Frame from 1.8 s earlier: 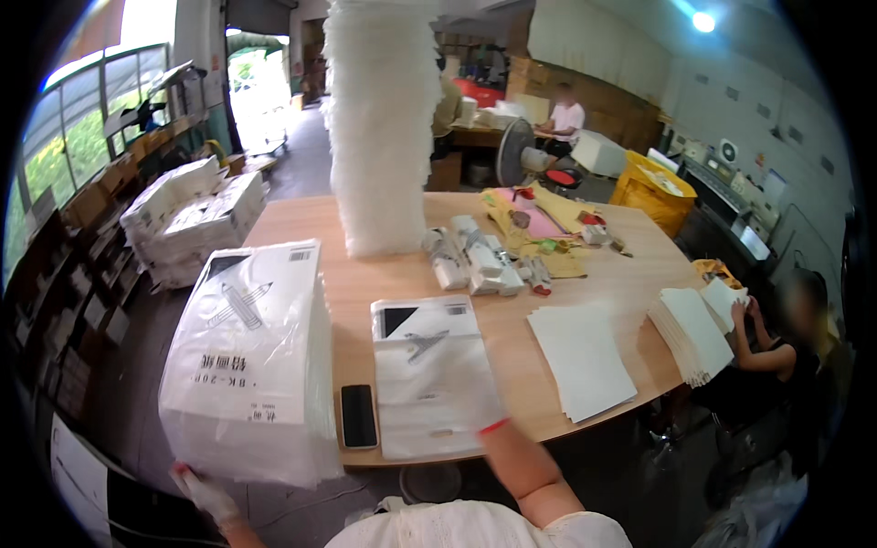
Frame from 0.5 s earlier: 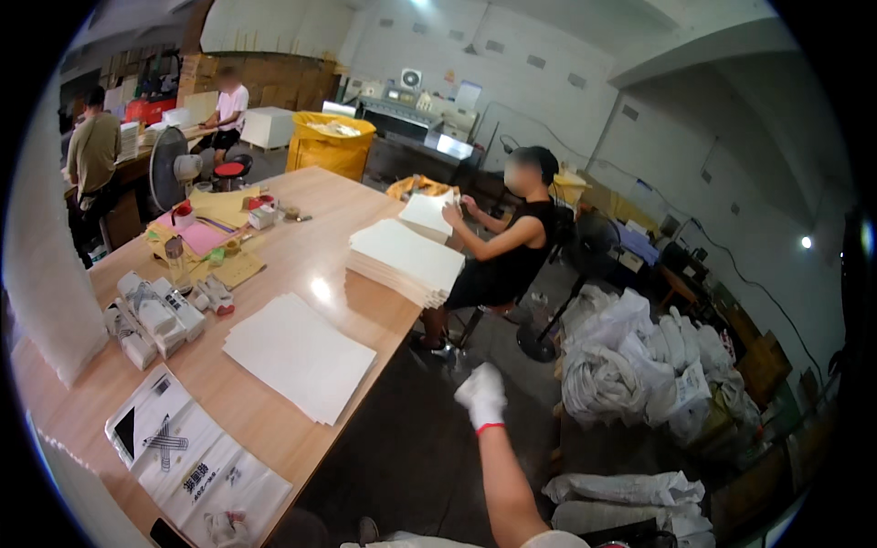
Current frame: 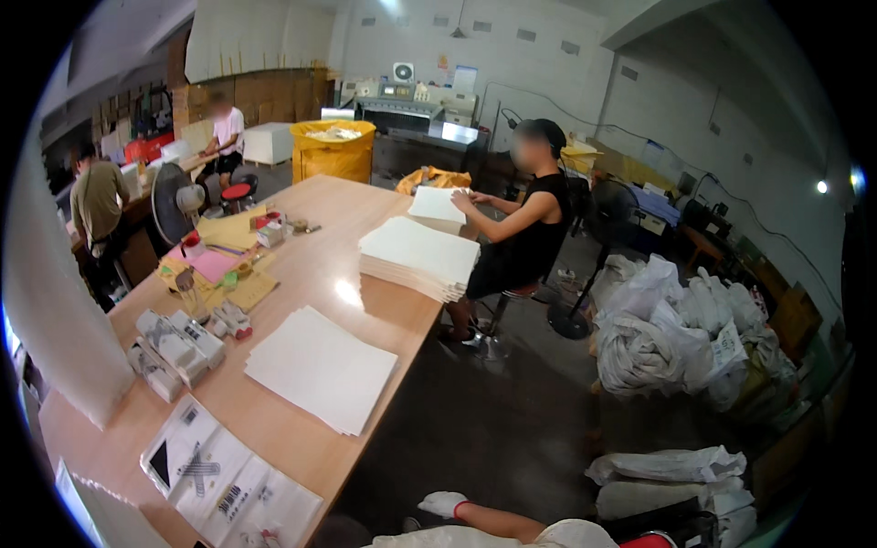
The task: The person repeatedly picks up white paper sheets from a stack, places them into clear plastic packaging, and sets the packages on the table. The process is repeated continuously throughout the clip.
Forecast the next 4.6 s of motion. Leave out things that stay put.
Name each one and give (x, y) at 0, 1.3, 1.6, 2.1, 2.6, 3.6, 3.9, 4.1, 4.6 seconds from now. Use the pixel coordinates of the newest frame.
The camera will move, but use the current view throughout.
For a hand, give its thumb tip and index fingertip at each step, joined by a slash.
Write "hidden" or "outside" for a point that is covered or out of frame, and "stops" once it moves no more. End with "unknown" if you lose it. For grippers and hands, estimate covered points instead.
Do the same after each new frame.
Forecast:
printed clear plastic bag: (226, 486) (219, 491) (208, 491) (230, 488) (230, 488) (228, 475) (238, 462) (268, 484) (283, 503)
thin sheaf of white paper: (323, 367) (323, 367) (323, 367) (323, 366) (339, 460) (285, 516) (289, 510) (289, 514) (266, 502)
left hand: (270, 535)/(265, 532) (207, 489)/(204, 481) (215, 492)/(199, 479) (330, 509)/(326, 501) (345, 506)/(331, 489) (290, 510)/(277, 496) (240, 513)/(230, 505) outside outside
right hand: (423, 507)/(427, 509) (248, 507)/(239, 497) (274, 514)/(268, 510) (354, 408)/(350, 396) (379, 435)/(368, 447) (299, 471)/(305, 448) (302, 452)/(299, 437) (343, 490)/(332, 474) (394, 515)/(381, 504)

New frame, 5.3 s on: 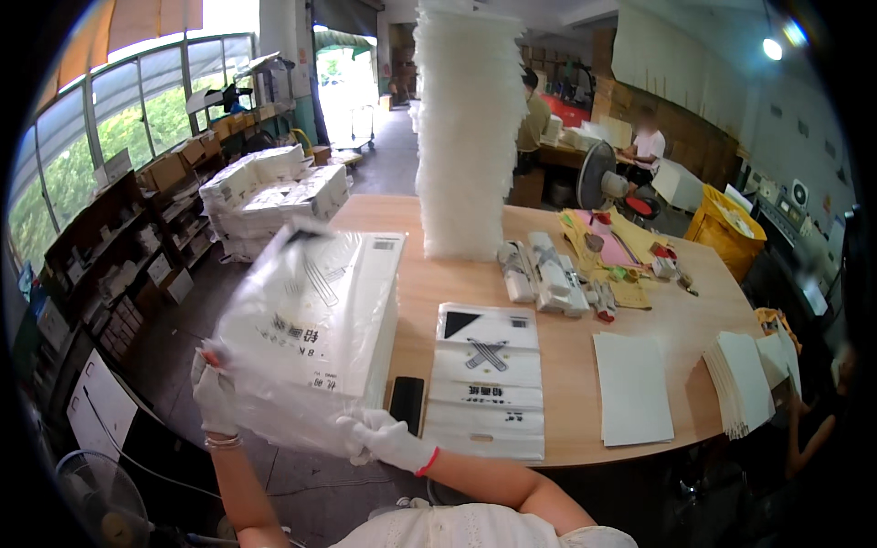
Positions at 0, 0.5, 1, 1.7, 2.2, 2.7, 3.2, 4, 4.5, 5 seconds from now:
printed clear plastic bag: (295, 336) (305, 312) stops
printed clear plastic bag: (486, 381) (486, 381) (486, 381) (486, 381) (515, 390) (503, 383) (494, 378) stops
thin sheaf of white paper: (295, 326) (303, 302) hidden hidden hidden hidden hidden hidden hidden hidden
thin sheaf of white paper: (634, 388) (634, 388) (634, 388) (634, 388) (634, 388) (634, 388) (634, 388) (632, 389) (597, 441) (635, 438)
left hand: (209, 369)/(210, 362) (228, 344)/(228, 321) (300, 414)/(301, 398) (478, 435)/(473, 429) (471, 438)/(464, 436) (472, 418)/(470, 413) (484, 360)/(487, 358) (483, 440)/(491, 426) (540, 465)/(542, 461) (547, 456)/(546, 413)
right hand: (349, 422)/(343, 428) (364, 316)/(375, 305) (416, 441)/(412, 437) (603, 518)/(589, 522) (604, 509)/(586, 511) (501, 432)/(487, 434) (486, 407)/(490, 392) (603, 441)/(626, 419) (580, 478)/(581, 475) (617, 470)/(620, 461)

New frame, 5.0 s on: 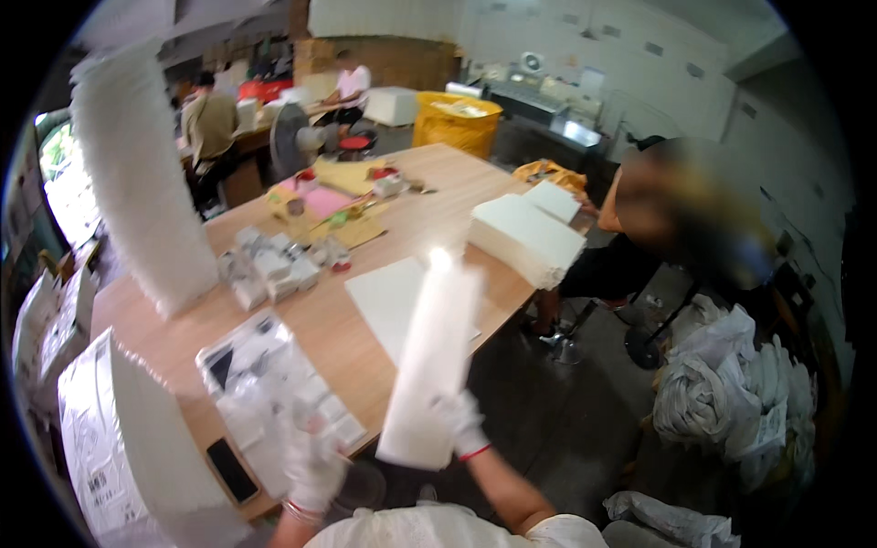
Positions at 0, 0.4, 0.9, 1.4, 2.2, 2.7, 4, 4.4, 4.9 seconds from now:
printed clear plastic bag: (274, 397) (279, 393) (291, 358) (320, 390) (321, 437) (89, 454) (86, 427) stops
printed clear plastic bag: hidden hidden (223, 414) (223, 414) (223, 414) (223, 414) (271, 399) (265, 398) (269, 390)
thin sheaf of white paper: (432, 363) (474, 342) (327, 420) (335, 432) (312, 427) (78, 437) hidden hidden hidden
left hand: (350, 440)/(314, 405) (276, 377)/(282, 360) (332, 418)/(325, 397) (285, 442)/(282, 437) (314, 514)/(314, 512) unknown
right hand: (441, 398)/(437, 389) (467, 429)/(462, 420) (361, 406)/(375, 379) (384, 410)/(385, 379) (420, 458)/(415, 444) (185, 494)/(187, 503) (384, 478)/(383, 480) (289, 418)/(295, 416) (289, 429)/(286, 426)

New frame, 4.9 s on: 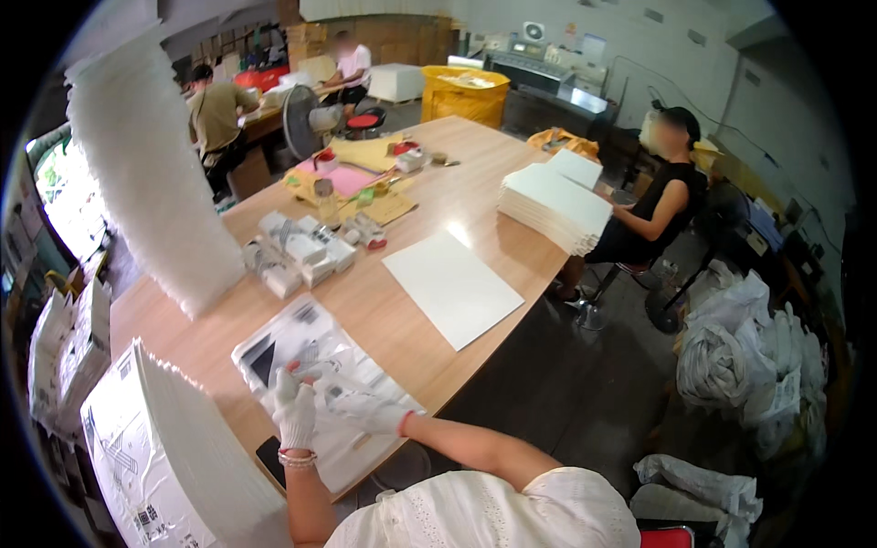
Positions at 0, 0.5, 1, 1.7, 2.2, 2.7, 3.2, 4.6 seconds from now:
printed clear plastic bag: (322, 384) (326, 386) (326, 386) (317, 385) (354, 342) (360, 365) (375, 352) (156, 517)
thin sheaf of white paper: (454, 288) (458, 298) (455, 357) (461, 367) (392, 398) (401, 415) (411, 409) (132, 534)
left hand: (306, 381)/(299, 365) (391, 443)/(386, 432) (437, 400)/(435, 389) (333, 401)/(325, 382) (422, 399)/(415, 383) (351, 408)/(327, 391) (328, 390)/(336, 393) unknown
right hand: (342, 421)/(338, 417) (461, 372)/(465, 353) (484, 390)/(480, 386) (480, 402)/(481, 389) (425, 391)/(429, 373) (418, 352)/(420, 349) (431, 342)/(433, 362) outside

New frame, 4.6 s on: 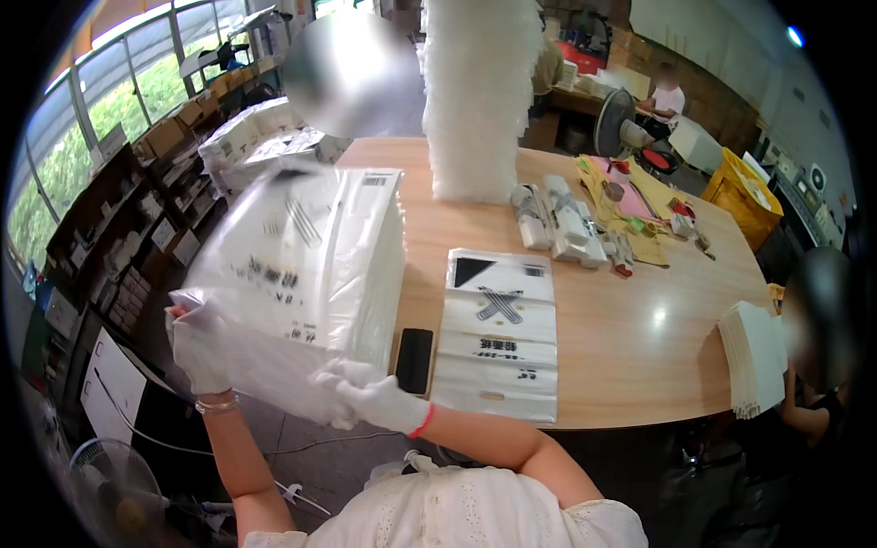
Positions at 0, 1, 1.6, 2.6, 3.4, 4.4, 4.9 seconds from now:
printed clear plastic bag: (267, 288) (305, 264) stops
thick stack of white paper: (752, 358) (752, 358) (752, 358) (757, 363) (737, 361) (667, 353) (666, 356)
left hand: (183, 326)/(194, 315) (477, 440)/(469, 440) (627, 447)/(626, 449) (713, 420)/(710, 414) (674, 412)/(678, 412) (526, 496)/(530, 494) (498, 422)/(493, 414)
right hand: (339, 377)/(327, 386) (574, 547)/outside (606, 530)/(596, 534) (753, 370)/(746, 368) (732, 373)/(724, 371) (686, 389)/(679, 384) outside/(608, 546)

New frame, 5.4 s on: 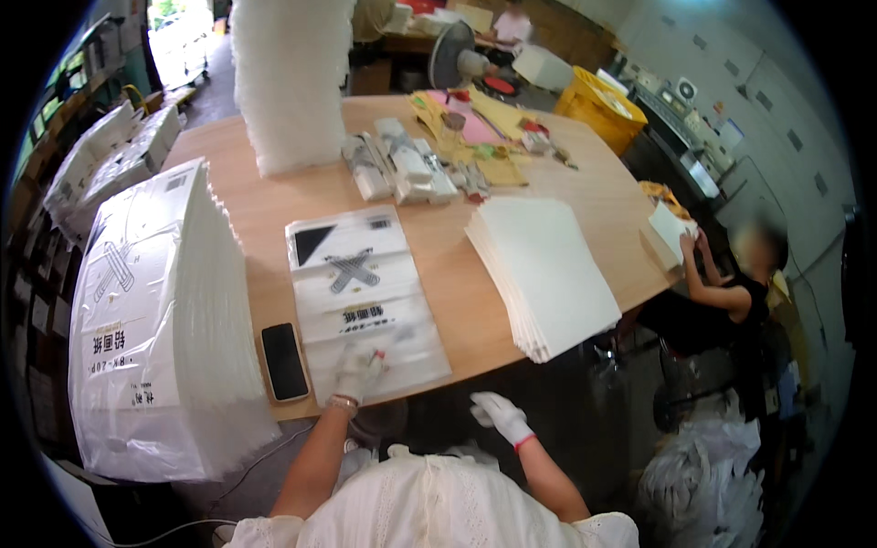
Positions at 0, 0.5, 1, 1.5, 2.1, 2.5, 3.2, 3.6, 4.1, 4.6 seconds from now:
printed clear plastic bag: (364, 304) (360, 298) (369, 294) (368, 305) (368, 305) (415, 317) (394, 335) (397, 357) (383, 329) (137, 297)
thin sheaf of white paper: (551, 271) (551, 271) (551, 271) (562, 273) (529, 326) (441, 352) (404, 367) (404, 367) (380, 326) (122, 289)
left hand: (383, 356)/(380, 363) (356, 294)/(358, 308) (397, 306)/(394, 280) (497, 387)/(502, 380) (467, 428)/(477, 388) (472, 391)/(485, 361) (347, 384)/(351, 381) (363, 442)/(360, 438) (364, 438)/(364, 439) (83, 417)/(83, 409)
right hand: (483, 399)/(474, 400) (433, 335)/(439, 331) (430, 370)/(430, 356) (563, 330)/(559, 326) (499, 388)/(510, 373) (461, 386)/(464, 380) (462, 372)/(460, 355) (471, 429)/(464, 409) (430, 387)/(414, 382) (197, 434)/(198, 439)

